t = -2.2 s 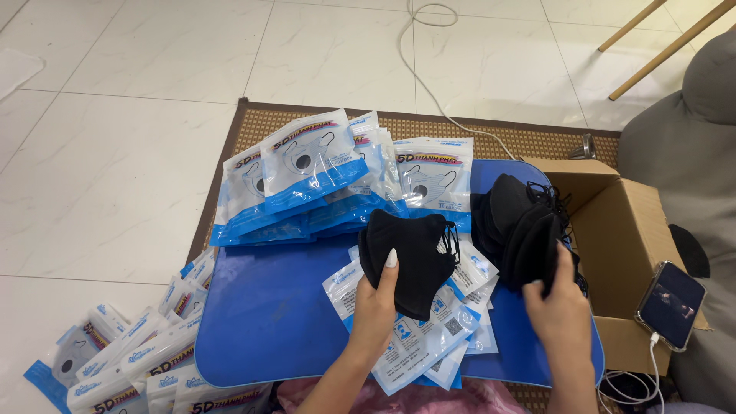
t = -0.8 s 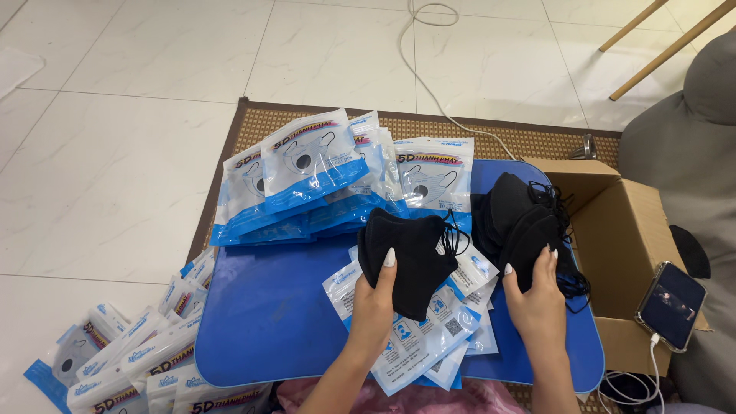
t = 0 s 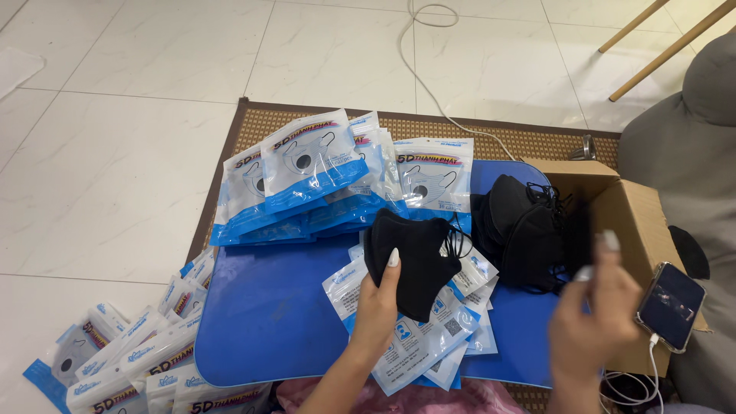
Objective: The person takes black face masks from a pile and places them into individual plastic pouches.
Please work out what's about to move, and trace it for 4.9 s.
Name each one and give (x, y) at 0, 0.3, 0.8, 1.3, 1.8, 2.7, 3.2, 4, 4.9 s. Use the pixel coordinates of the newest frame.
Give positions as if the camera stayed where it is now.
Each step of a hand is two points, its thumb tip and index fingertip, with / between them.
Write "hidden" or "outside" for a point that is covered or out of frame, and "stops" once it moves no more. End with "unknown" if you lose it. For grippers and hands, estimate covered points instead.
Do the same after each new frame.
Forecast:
left hand: (395, 256)/(400, 241) (380, 252)/(417, 236) (391, 241)/(401, 233) (395, 245)/(401, 235) (396, 245)/(405, 235) (405, 250)/(413, 242) (404, 251)/(411, 241) (398, 249)/(402, 242) (400, 250)/(404, 239)
right hand: (590, 269)/(612, 243) (441, 300)/(411, 273) (502, 260)/(548, 234) (521, 264)/(538, 246) (564, 278)/(581, 261) (513, 262)/(529, 239) (503, 272)/(520, 243) (501, 265)/(520, 236) (508, 270)/(539, 245)

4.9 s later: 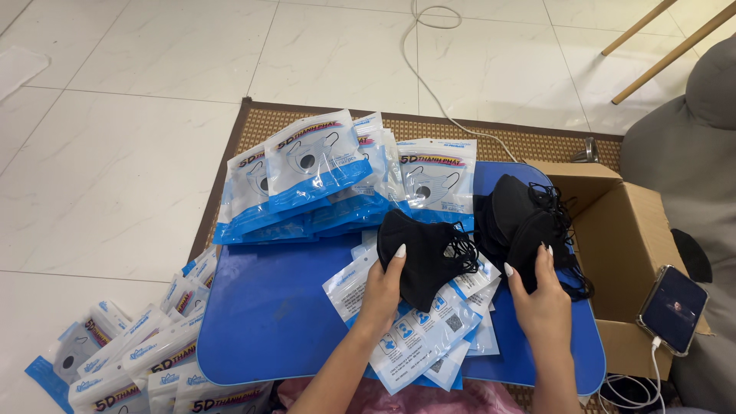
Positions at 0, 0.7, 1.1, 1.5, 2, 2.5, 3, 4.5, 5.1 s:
stack of black face masks: (420, 256) (421, 257) (423, 258) (425, 251) (426, 260) (425, 261) (434, 247) (433, 277) (546, 253)
left hand: (403, 249)/(407, 239) (403, 249)/(408, 240) (405, 250)/(411, 240) (401, 246)/(423, 240) (407, 249)/(416, 240) (407, 250)/(414, 239) (420, 251)/(438, 251) (438, 277)/(425, 255) (396, 397)/(412, 324)
right hand: (510, 270)/(542, 246) (529, 274)/(551, 239) (544, 267)/(576, 246) (416, 289)/(416, 256) (505, 267)/(543, 244) (540, 268)/(546, 244) (428, 295)/(431, 263) (438, 298)/(436, 274) (549, 266)/(547, 244)

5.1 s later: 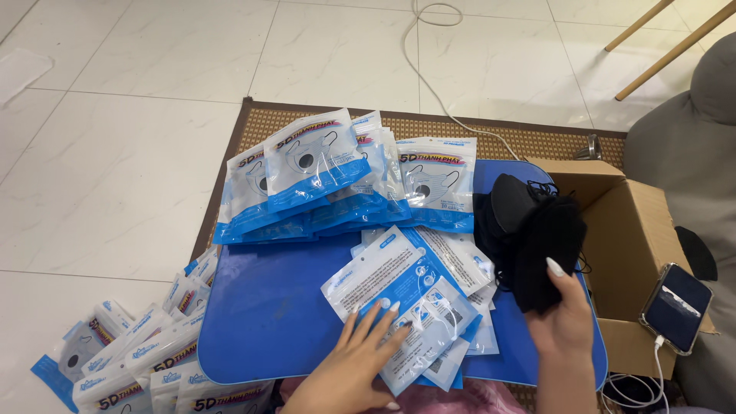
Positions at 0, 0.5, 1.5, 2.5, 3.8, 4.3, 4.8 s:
stack of black face masks: (547, 253) (559, 252) (549, 254) (472, 297) (449, 318) (402, 308) (405, 392)
blue and white plastic pouch: (399, 308) (412, 334) (366, 338) (346, 308) (391, 282) (394, 309) (448, 370)
left hand: (395, 398)/(412, 325) (351, 359)/(383, 362) (393, 349)/(405, 316) (405, 301)/(388, 305) (427, 306)/(423, 316) (453, 329)/(447, 342) (425, 357)/(427, 359)
right hand: (550, 266)/(548, 244) (561, 267)/(560, 243) (551, 266)/(547, 244) (487, 305)/(470, 292) (450, 330)/(435, 289) (448, 345)/(443, 347) (477, 382)/(482, 257)

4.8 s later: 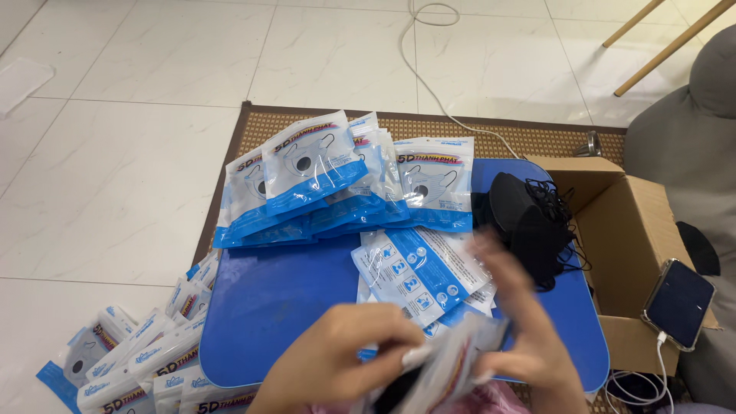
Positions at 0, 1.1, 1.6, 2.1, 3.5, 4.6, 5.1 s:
blue and white plastic pouch: (443, 366) (470, 186) (433, 174) stops
left hand: (420, 354)/(422, 355) (337, 234)/(348, 228) (332, 245)/(348, 247) (333, 247)/(347, 249) (409, 228)/(417, 222) (405, 227)/(408, 221) (404, 229)/(407, 221)
right hand: (475, 379)/(478, 254) (461, 204)/(476, 187) (444, 181)/(473, 154) (536, 234)/(564, 208) (620, 227)/(628, 211) outside (603, 229)/(613, 206)

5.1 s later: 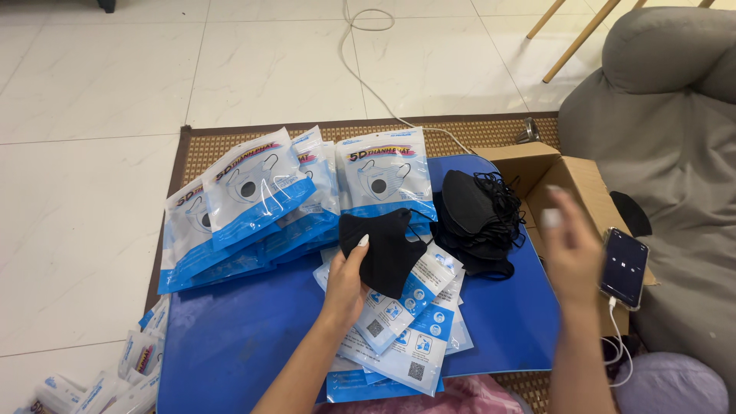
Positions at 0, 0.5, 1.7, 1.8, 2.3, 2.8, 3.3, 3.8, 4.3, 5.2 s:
stack of black face masks: (382, 248) (381, 252) (390, 254) (394, 256) (394, 257) (402, 260) (387, 252) stops
left hand: (365, 242)/(368, 232) (365, 239)/(376, 237) (370, 240)/(385, 240) (375, 241)/(389, 243) (373, 243)/(387, 239) (385, 260)/(390, 247) (372, 242)/(388, 244) (370, 242)/(384, 234) stops
right hand: (549, 214)/(553, 191) (469, 224)/(467, 206) (437, 262)/(460, 219) (435, 267)/(461, 219) (476, 251)/(474, 251) (445, 279)/(445, 259) (444, 268)/(448, 238) (447, 271)/(469, 233) (450, 272)/(467, 236) (454, 266)/(465, 245)

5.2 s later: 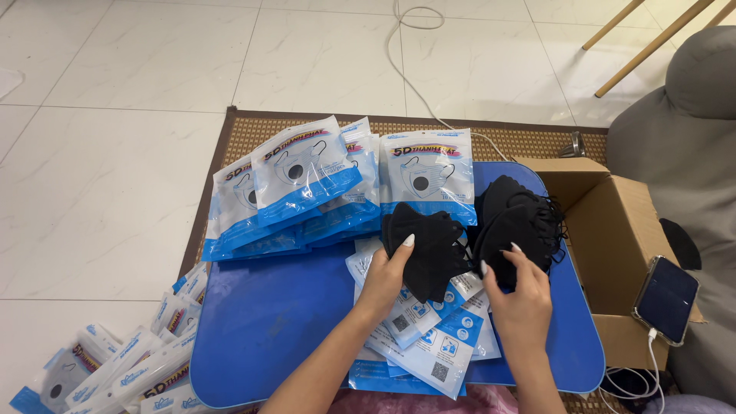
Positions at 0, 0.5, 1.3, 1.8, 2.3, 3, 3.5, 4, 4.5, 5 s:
stack of black face masks: (423, 250) (424, 250) (428, 252) (432, 254) (421, 245) (426, 248) (420, 244) (422, 244) (423, 246) (436, 259)
left hand: (412, 238)/(423, 233) (412, 238)/(424, 233) (416, 240)/(427, 234) (414, 237)/(432, 244) (407, 237)/(417, 230) (413, 238)/(428, 250) (403, 233)/(416, 228) (407, 234)/(424, 235) (408, 236)/(424, 236) (431, 250)/(442, 263)
right hand: (489, 272)/(503, 253) (480, 277)/(498, 252) (487, 276)/(493, 271) (489, 277)/(487, 267) (495, 260)/(497, 231) (532, 261)/(532, 235) (478, 262)/(487, 229) (496, 282)/(504, 235) (566, 257)/(568, 234) (468, 284)/(444, 290)

